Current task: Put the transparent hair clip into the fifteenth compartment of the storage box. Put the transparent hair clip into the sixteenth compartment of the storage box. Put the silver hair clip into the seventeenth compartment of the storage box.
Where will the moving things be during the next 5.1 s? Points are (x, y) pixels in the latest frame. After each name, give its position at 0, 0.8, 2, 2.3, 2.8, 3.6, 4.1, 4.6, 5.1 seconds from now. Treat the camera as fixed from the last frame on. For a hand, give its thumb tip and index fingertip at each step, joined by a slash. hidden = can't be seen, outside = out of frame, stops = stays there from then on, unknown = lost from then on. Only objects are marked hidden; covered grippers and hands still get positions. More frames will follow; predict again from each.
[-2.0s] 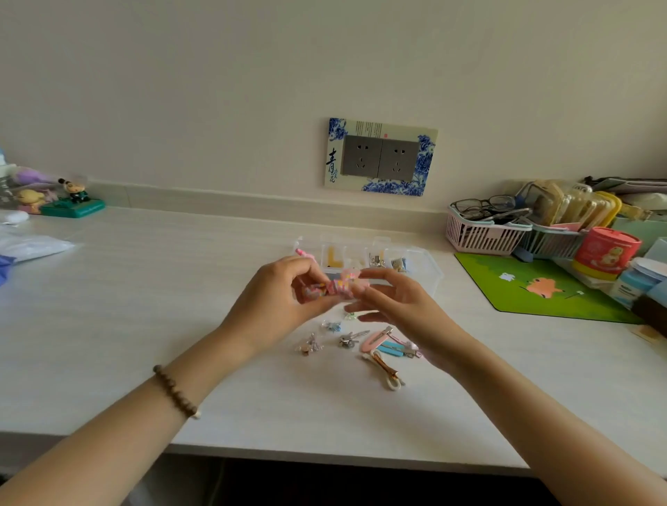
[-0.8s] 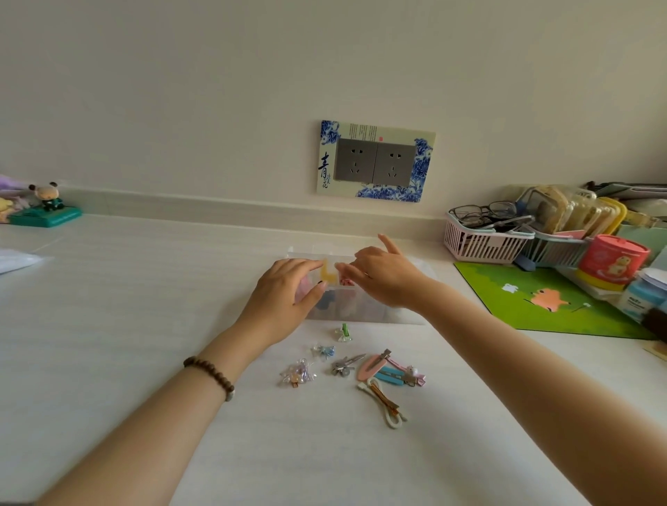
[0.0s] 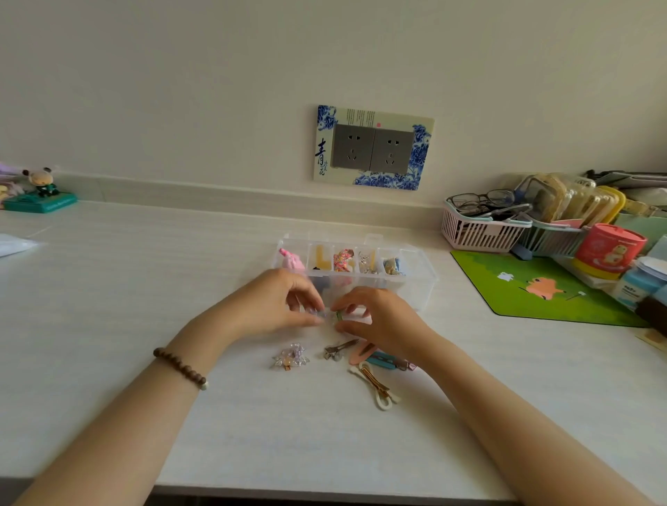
small transparent green hair clip: (339, 316) (339, 296) hidden hidden hidden hidden hidden hidden hidden
small transparent lilac hair clip: (296, 355) (296, 355) (306, 348) (318, 303) hidden hidden hidden hidden hidden
small transparent amber hair clip: (285, 362) (285, 362) (285, 362) (290, 359) (292, 349) (314, 246) hidden hidden hidden
silver hair clip: (338, 351) (338, 351) (338, 351) (338, 351) (338, 351) (330, 350) (333, 345) (372, 249) (367, 262)
left hand: (325, 324)/(325, 314) (294, 264)/(284, 241) (291, 353)/(296, 333) (298, 364)/(303, 348) (304, 342)/(300, 341) (316, 240)/(312, 240) (319, 251)/(322, 244) stops
right hand: (337, 322)/(331, 306) (338, 302)/(339, 293) (302, 357)/(302, 341) (316, 306)/(314, 292) (329, 240)/(320, 235) (330, 349)/(326, 341) (329, 343)/(321, 331) (369, 236)/(373, 234) (376, 237)/(374, 241)

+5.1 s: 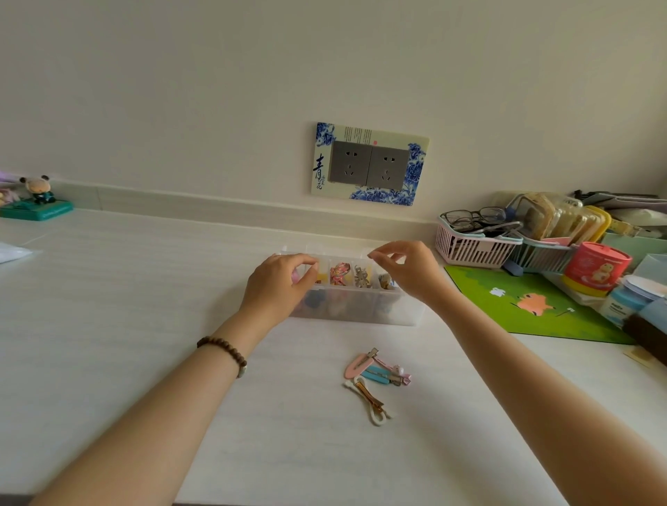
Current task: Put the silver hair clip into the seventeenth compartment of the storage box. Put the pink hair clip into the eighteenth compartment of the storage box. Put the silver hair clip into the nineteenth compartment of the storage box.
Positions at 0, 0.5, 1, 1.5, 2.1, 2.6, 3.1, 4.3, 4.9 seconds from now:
thin pink hair clip with pearl ornament: (394, 368) (391, 368) (390, 355) (399, 285) hidden hidden hidden hidden hidden
flat pink hair clip with silver hinge: (361, 364) (360, 369) (364, 347) (361, 341) (359, 340) (368, 282) (370, 259) (366, 282) (366, 282)
flat blue hair clip: (379, 375) (379, 375) (379, 375) (379, 375) (379, 375) (379, 375) (379, 375) (373, 372) (329, 241)
left hand: (315, 265)/(316, 259) (380, 355)/(376, 336) (373, 349)/(373, 344) (368, 345)/(370, 339) (367, 341)/(370, 337) (371, 289)/(366, 287) (343, 263)/(344, 259) (369, 376)/(369, 365) (297, 244)/(296, 239)
right hand: (372, 252)/(369, 255) (394, 365)/(394, 360) (399, 356)/(398, 349) (409, 284)/(403, 271) (376, 263)/(368, 258) (376, 290)/(373, 291) (378, 246)/(380, 242) (380, 377)/(380, 367) (341, 232)/(344, 230)

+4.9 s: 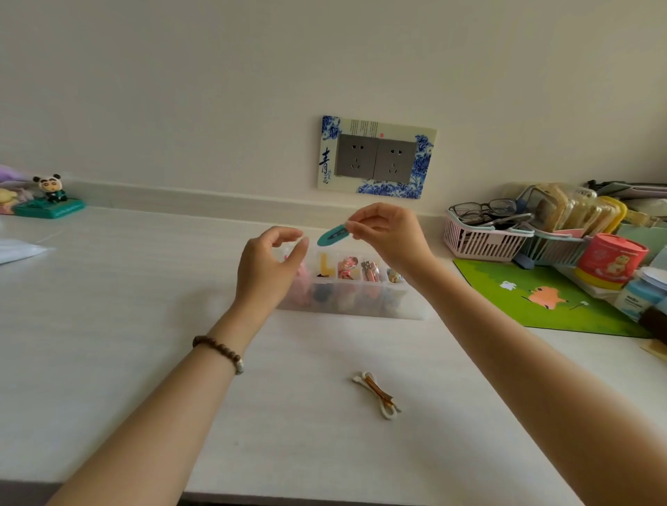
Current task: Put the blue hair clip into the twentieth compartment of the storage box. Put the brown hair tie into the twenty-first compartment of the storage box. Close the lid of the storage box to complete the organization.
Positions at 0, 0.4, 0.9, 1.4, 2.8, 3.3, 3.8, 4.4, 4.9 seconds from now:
flat blue hair clip: (336, 235) (319, 255) (328, 261) (338, 267) stops
brown and cream hair tie: (377, 394) (377, 394) (377, 394) (376, 392) (394, 338) (361, 243) (339, 253) (335, 265) hidden
left hand: (304, 238)/(303, 233) (295, 252)/(298, 265) (296, 249)/(301, 262) (300, 254)/(307, 267) (383, 338)/(384, 338) (334, 266)/(341, 251) (302, 241)/(307, 234) (304, 250)/(294, 235) (316, 240)/(309, 255)
right hand: (348, 225)/(351, 223) (331, 243)/(327, 244) (332, 242)/(328, 237) (377, 394)/(354, 365) (405, 348)/(396, 337) (370, 237)/(367, 231) (338, 236)/(341, 239) (339, 248)/(336, 248) (403, 250)/(421, 256)

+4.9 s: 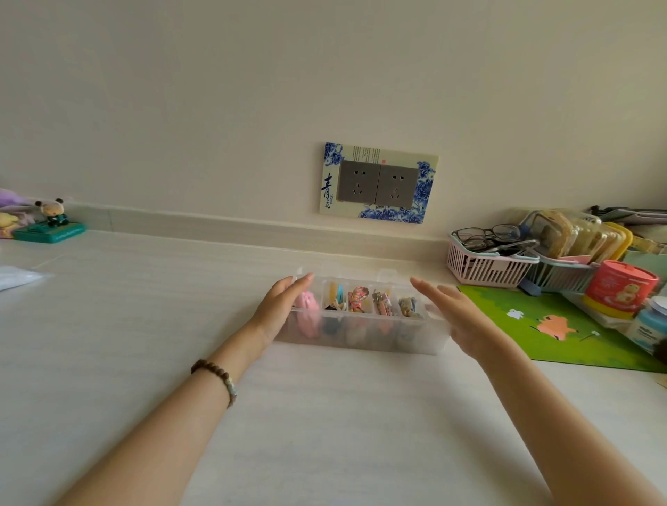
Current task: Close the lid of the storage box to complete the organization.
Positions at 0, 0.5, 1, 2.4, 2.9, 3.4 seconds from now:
clear storage box with yellow handle: (364, 318) (365, 329) (364, 327) (368, 317) (383, 297) (400, 258)
left hand: (319, 270)/(311, 283) (321, 284)/(297, 264) (315, 272)/(289, 244) (334, 297)/(335, 272) (371, 319)/(362, 272) (397, 266)/(385, 243)
right hand: (408, 280)/(426, 284) (419, 283)/(428, 276) (438, 270)/(439, 257) (408, 304)/(413, 264) (409, 333)/(410, 282) (412, 287)/(420, 248)

